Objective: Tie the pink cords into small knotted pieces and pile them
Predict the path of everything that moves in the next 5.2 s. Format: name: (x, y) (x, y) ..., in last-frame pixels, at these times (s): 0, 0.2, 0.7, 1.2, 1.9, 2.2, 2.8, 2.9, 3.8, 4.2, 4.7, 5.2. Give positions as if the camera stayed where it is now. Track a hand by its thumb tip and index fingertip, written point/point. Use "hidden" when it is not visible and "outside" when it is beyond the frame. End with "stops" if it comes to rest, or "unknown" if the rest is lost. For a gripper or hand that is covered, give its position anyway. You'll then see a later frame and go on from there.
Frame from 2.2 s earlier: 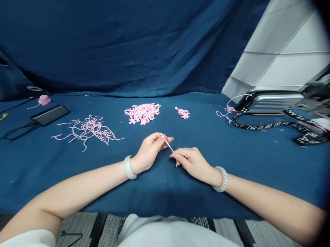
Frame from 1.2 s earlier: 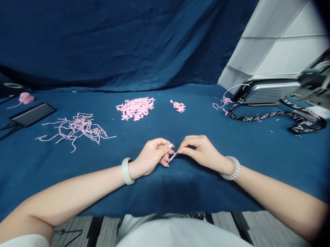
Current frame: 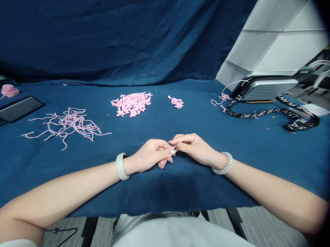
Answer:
pink cord: (173, 150) (173, 152) (173, 150) (173, 148) (174, 146) (174, 150) (172, 143) (172, 143) (173, 146) (172, 153) (172, 156) (171, 150)
left hand: (177, 151)/(171, 158) (178, 152)/(172, 160) (177, 149)/(175, 157) (176, 152)/(173, 157) (171, 154)/(171, 158) (169, 157)/(172, 160) (172, 154)/(175, 157) (171, 150)/(173, 152) (174, 145)/(172, 148) (178, 156)/(172, 157) (176, 157)/(170, 156) (173, 150)/(168, 152)
right hand: (174, 147)/(168, 146) (173, 151)/(164, 150) (171, 145)/(173, 152) (176, 142)/(176, 149) (180, 135)/(179, 142) (175, 138)/(180, 147) (171, 142)/(175, 152) (171, 143)/(174, 152) (177, 140)/(179, 147) (172, 147)/(172, 153) (169, 144)/(176, 160) (171, 145)/(177, 154)

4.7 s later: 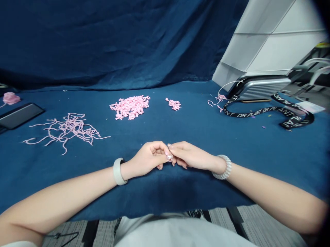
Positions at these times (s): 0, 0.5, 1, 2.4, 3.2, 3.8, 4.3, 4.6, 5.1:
pink cord: (170, 157) (169, 152) (168, 147) (166, 150) (169, 152) (169, 154) (169, 152) (170, 151) hidden
left hand: (174, 158)/(168, 158) (171, 152)/(166, 154) (169, 145)/(165, 147) (168, 147)/(163, 150) (172, 151)/(166, 155) (169, 155)/(167, 157) (170, 152)/(168, 154) (167, 147)/(166, 149) (166, 142)/(164, 143)
right hand: (167, 146)/(174, 161) (168, 147)/(175, 156) (171, 145)/(172, 150) (174, 148)/(170, 150) (172, 153)/(169, 157) (174, 154)/(170, 160) (173, 153)/(174, 156) (174, 151)/(175, 153) (172, 155)/(175, 158)

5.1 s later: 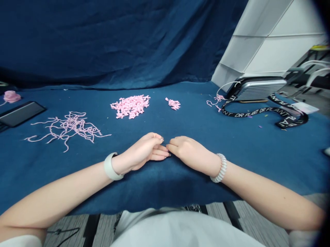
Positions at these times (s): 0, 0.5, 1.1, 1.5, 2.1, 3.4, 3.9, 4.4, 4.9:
left hand: (166, 139)/(163, 140) (160, 140)/(162, 140) (171, 141)/(167, 139) (171, 141)/(168, 140) (170, 141)/(167, 139) (167, 144)/(169, 143) (168, 143)/(168, 144) (165, 141)/(164, 144) (166, 144)/(165, 149)
right hand: (171, 152)/(174, 155) (172, 144)/(167, 144) (170, 139)/(168, 143) (169, 140)/(165, 142) (169, 140)/(165, 142) (170, 142)/(165, 142) (171, 142)/(165, 139) (170, 138)/(170, 145) (165, 144)/(169, 151)

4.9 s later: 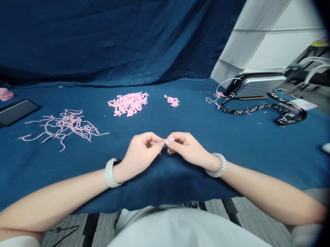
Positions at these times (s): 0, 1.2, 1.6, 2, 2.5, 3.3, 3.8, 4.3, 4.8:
right hand: (163, 142)/(168, 149) (163, 148)/(169, 153) (163, 152)/(170, 156) (163, 149)/(168, 153) (165, 146)/(169, 153) (167, 139)/(172, 149) (167, 138)/(173, 149) (166, 149)/(169, 148) (166, 149)/(169, 148)

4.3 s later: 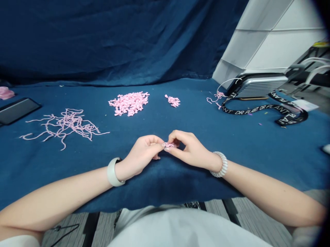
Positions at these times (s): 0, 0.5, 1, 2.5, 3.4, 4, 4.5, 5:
right hand: (167, 149)/(170, 148) (167, 149)/(170, 148) (166, 149)/(170, 145) (174, 136)/(170, 135) (174, 144)/(169, 147) (174, 142)/(168, 145) (172, 140)/(168, 142) (169, 142)/(171, 147)

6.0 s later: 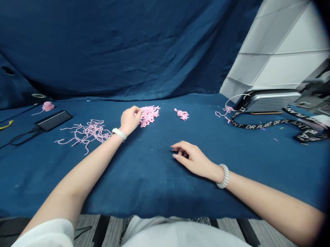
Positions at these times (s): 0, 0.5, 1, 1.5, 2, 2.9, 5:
small knotted pink cord piece: hidden hidden hidden (130, 119) (133, 114) (175, 152) hidden
left hand: (142, 111)/(142, 113) (182, 109)/(182, 111) (171, 57)/(180, 66) (132, 121)/(130, 122) (132, 114)/(131, 118) (175, 153)/(174, 158) (115, 139)/(111, 136)
right hand: (176, 155)/(172, 150) (176, 159)/(171, 152) (177, 161)/(172, 154) (177, 161)/(171, 156) (178, 161)/(171, 157) (179, 154)/(176, 154) (125, 137)/(129, 134)

